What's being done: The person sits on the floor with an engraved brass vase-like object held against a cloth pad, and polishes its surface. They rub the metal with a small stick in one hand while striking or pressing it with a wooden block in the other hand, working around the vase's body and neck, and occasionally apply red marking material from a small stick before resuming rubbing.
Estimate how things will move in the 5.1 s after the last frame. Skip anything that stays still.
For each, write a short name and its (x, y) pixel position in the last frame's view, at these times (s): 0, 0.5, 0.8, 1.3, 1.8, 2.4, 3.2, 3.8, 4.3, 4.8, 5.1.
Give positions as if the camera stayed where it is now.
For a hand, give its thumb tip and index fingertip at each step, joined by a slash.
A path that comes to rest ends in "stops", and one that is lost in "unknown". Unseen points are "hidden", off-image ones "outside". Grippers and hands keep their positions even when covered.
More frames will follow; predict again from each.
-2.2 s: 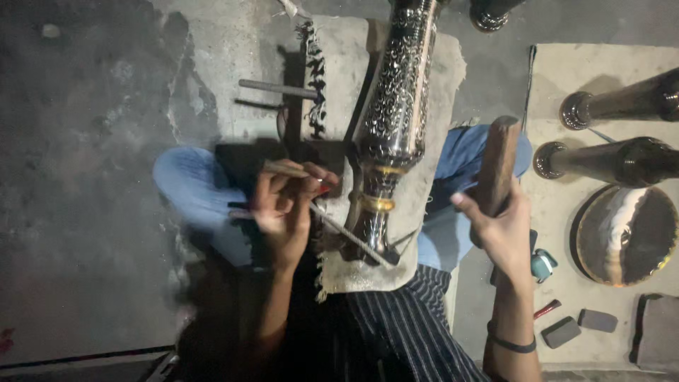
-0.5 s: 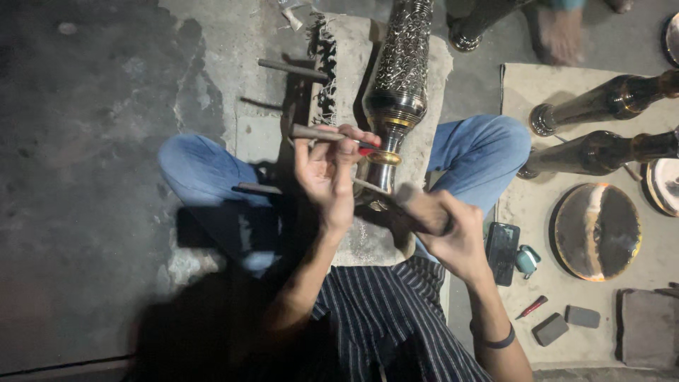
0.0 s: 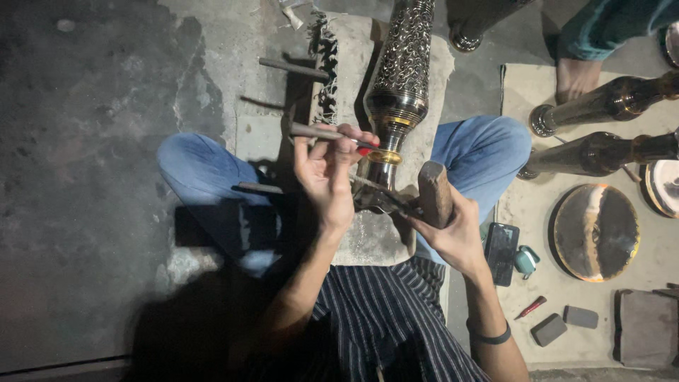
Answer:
metal engraving chisel: (332, 136) (349, 143) (345, 144) (325, 143) (346, 139) (341, 134) (335, 147) (344, 145) (361, 82) (401, 93) (409, 98)
wooden striking block: (435, 195) (396, 261) (383, 262) (438, 226) (455, 218) (458, 218) (369, 253) (369, 248) (519, 175) (539, 83) (555, 72)
left hand: (347, 140)/(334, 129) (362, 146)/(360, 140) (363, 146)/(358, 142) (345, 145)/(331, 137) (364, 144)/(350, 134) (358, 138)/(344, 129) (355, 148)/(348, 144) (361, 149)/(356, 145) (378, 105)/(370, 80) (407, 121)/(409, 102) (411, 119)/(413, 107)
right hand: (411, 218)/(420, 195) (389, 252)/(408, 226) (384, 255)/(397, 228) (411, 232)/(430, 218) (420, 225)/(424, 211) (416, 220)/(427, 216) (385, 253)/(396, 225) (388, 250)/(391, 218) (477, 159)/(491, 163) (489, 112)/(513, 99) (538, 103)/(528, 76)

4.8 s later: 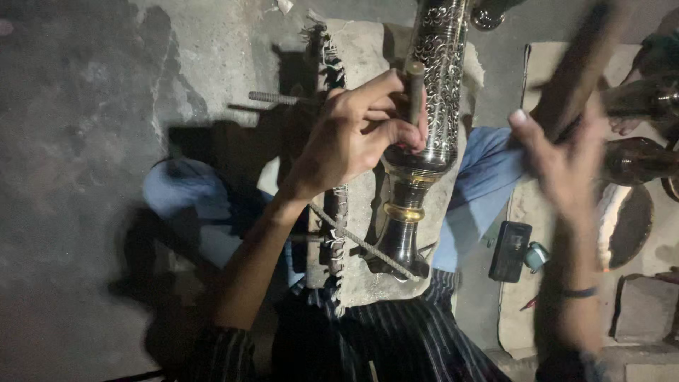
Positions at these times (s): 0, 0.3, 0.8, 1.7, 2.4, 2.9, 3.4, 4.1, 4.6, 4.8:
metal engraving chisel: (415, 98) (424, 106) (422, 124) (447, 144) (467, 181) (428, 109) (449, 111) (416, 119) (383, 119) (368, 128)
wooden striking block: (573, 74) (592, 58) (531, 59) (553, 118) (607, 201) (565, 171) (613, 84) (514, 60) (460, 43) (413, 39)
left hand: (420, 130)/(424, 110) (426, 129)/(429, 118) (417, 140)/(421, 120) (436, 156)/(452, 139) (418, 156)/(472, 167) (426, 140)/(432, 123) (434, 132)/(449, 123) (421, 137)/(434, 129) (401, 143)/(394, 146) (388, 141)/(382, 141)
right hand: (511, 108)/(539, 90) (567, 95)/(559, 59) (565, 101)/(557, 64) (578, 125)/(588, 82) (590, 188)/(626, 151) (513, 151)/(581, 129) (558, 94)/(591, 88) (502, 74)/(523, 33) (493, 64)/(499, 18) (486, 57)/(481, 10)

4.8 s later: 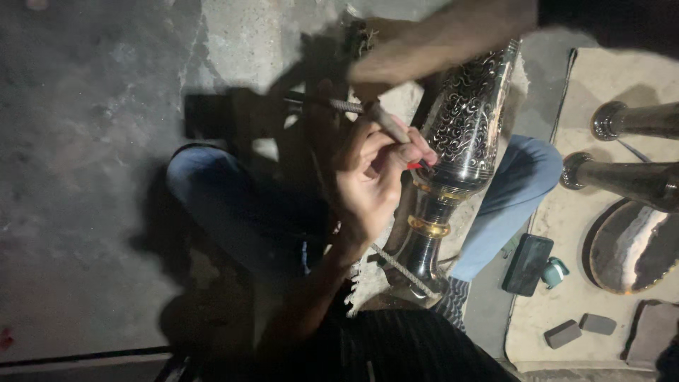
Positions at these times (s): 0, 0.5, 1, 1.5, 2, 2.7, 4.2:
metal engraving chisel: (395, 129) (385, 136) (432, 118) (418, 115) (403, 121) (396, 123) (451, 121)
wooden striking block: (451, 37) (444, 26) (437, 15) (464, 34) outside outside (527, 64)
left hand: (414, 144)/(408, 144) (409, 150)/(402, 143) (440, 139)/(434, 134) (432, 138)/(427, 133) (416, 139)/(414, 141) (413, 137)/(407, 133) (437, 131)/(443, 124)

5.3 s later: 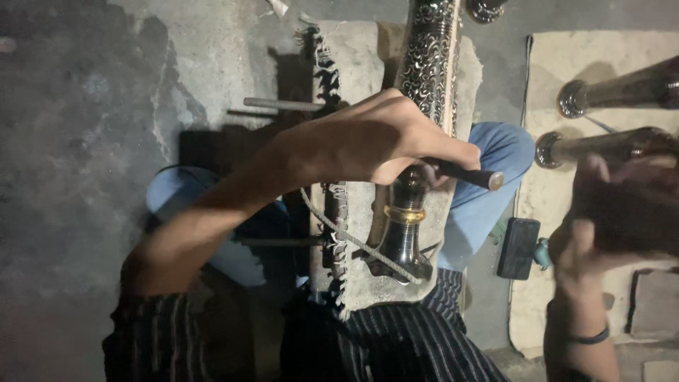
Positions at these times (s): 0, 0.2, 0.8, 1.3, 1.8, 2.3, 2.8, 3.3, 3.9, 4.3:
metal engraving chisel: (465, 173) (445, 147) (377, 121) (382, 121) (409, 123) (426, 136) (453, 146) (443, 158) (404, 111) (420, 121)
wooden striking block: (626, 207) (576, 190) (499, 67) (405, 28) (446, 19) (530, 104) (619, 156) (635, 198) (531, 138) (622, 44)
left hand: (430, 172)/(473, 165) (438, 154)/(461, 142) (403, 139)/(388, 137) (405, 137)/(395, 138) (410, 138)/(409, 129) (425, 144)/(442, 119) (436, 163)/(454, 138) (419, 160)/(445, 143) (410, 129)/(416, 122) (414, 132)/(422, 126)
right hand: (566, 177)/(600, 153) (538, 186)/(579, 157) (523, 111)/(540, 41) (516, 68)/(505, 16) (520, 58)/(503, 13) (586, 99)/(564, 61) (611, 182)/(624, 148) (573, 182)/(594, 149) (486, 154)/(504, 146) (568, 87)/(577, 49)

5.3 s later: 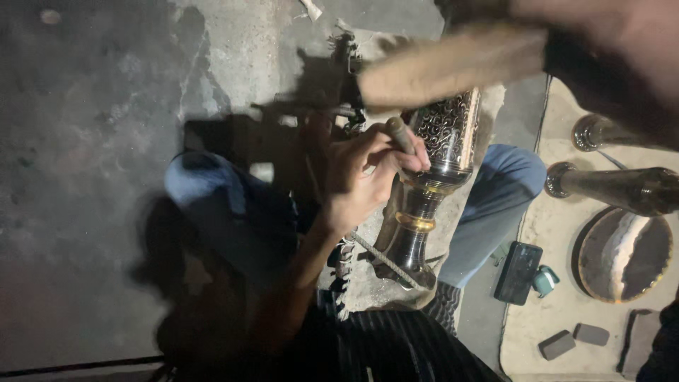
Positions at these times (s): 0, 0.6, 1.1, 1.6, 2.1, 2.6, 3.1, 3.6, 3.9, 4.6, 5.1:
metal engraving chisel: (404, 142) (374, 139) (375, 141) (352, 128) (422, 136) (451, 147) (425, 152) (411, 141) (388, 142) (417, 139) (419, 134)
wooden striking block: (462, 66) (321, 52) (329, 69) (369, 63) (584, 111) (643, 101) (530, 118) (471, 74) (396, 39) (441, 56) (479, 56)
left hand: (401, 140)/(406, 153) (397, 149)/(390, 147) (400, 152)/(390, 147) (375, 139)/(361, 130) (430, 151)/(435, 139) (443, 161)/(464, 141) (434, 155)/(451, 150) (421, 157)/(420, 154) (413, 161)/(407, 160) (424, 157)/(429, 153) (430, 146)/(429, 145)
right hand: (539, 67)/(508, 29) (445, 51)/(445, 14) (436, 57)/(412, 34) (484, 71)/(437, 8) (549, 151)/(578, 123) (565, 124)/(582, 68) (559, 112)/(568, 58) (526, 87)/(517, 39) (510, 74)/(492, 29) (517, 78)/(498, 39) (563, 94)/(559, 42)

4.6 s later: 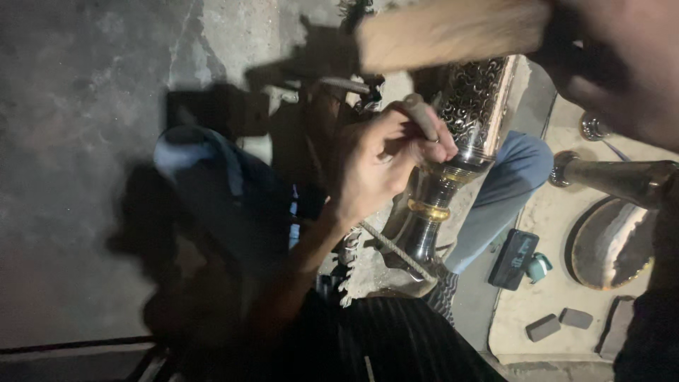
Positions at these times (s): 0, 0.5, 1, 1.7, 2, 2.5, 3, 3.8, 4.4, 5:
metal engraving chisel: (426, 122) (430, 117) (437, 118) (407, 109) (426, 110) (485, 133) (483, 139) (493, 134) (484, 147) (481, 157)
wooden striking block: (456, 32) (497, 33) (547, 35) (600, 149) (529, 183) (481, 156) (513, 154) (533, 149) (504, 169) (519, 172)
left hand: (433, 141)/(438, 137) (440, 130)/(439, 128) (433, 129)/(443, 124) (413, 115)/(426, 118) (427, 119)/(455, 101) (453, 140)/(499, 115) (453, 143)/(507, 120) (462, 135)/(521, 112) (464, 140)/(485, 139) (453, 150)/(501, 149)
right hand: (535, 60)/(519, 16) (585, 79)/(587, 21) (592, 92)/(576, 46) (565, 166)/(616, 139) (480, 172)/(498, 172) (444, 166)/(459, 154) (481, 168)/(517, 151) (501, 172)/(551, 148) (466, 184)/(506, 163) (482, 180)/(535, 164)

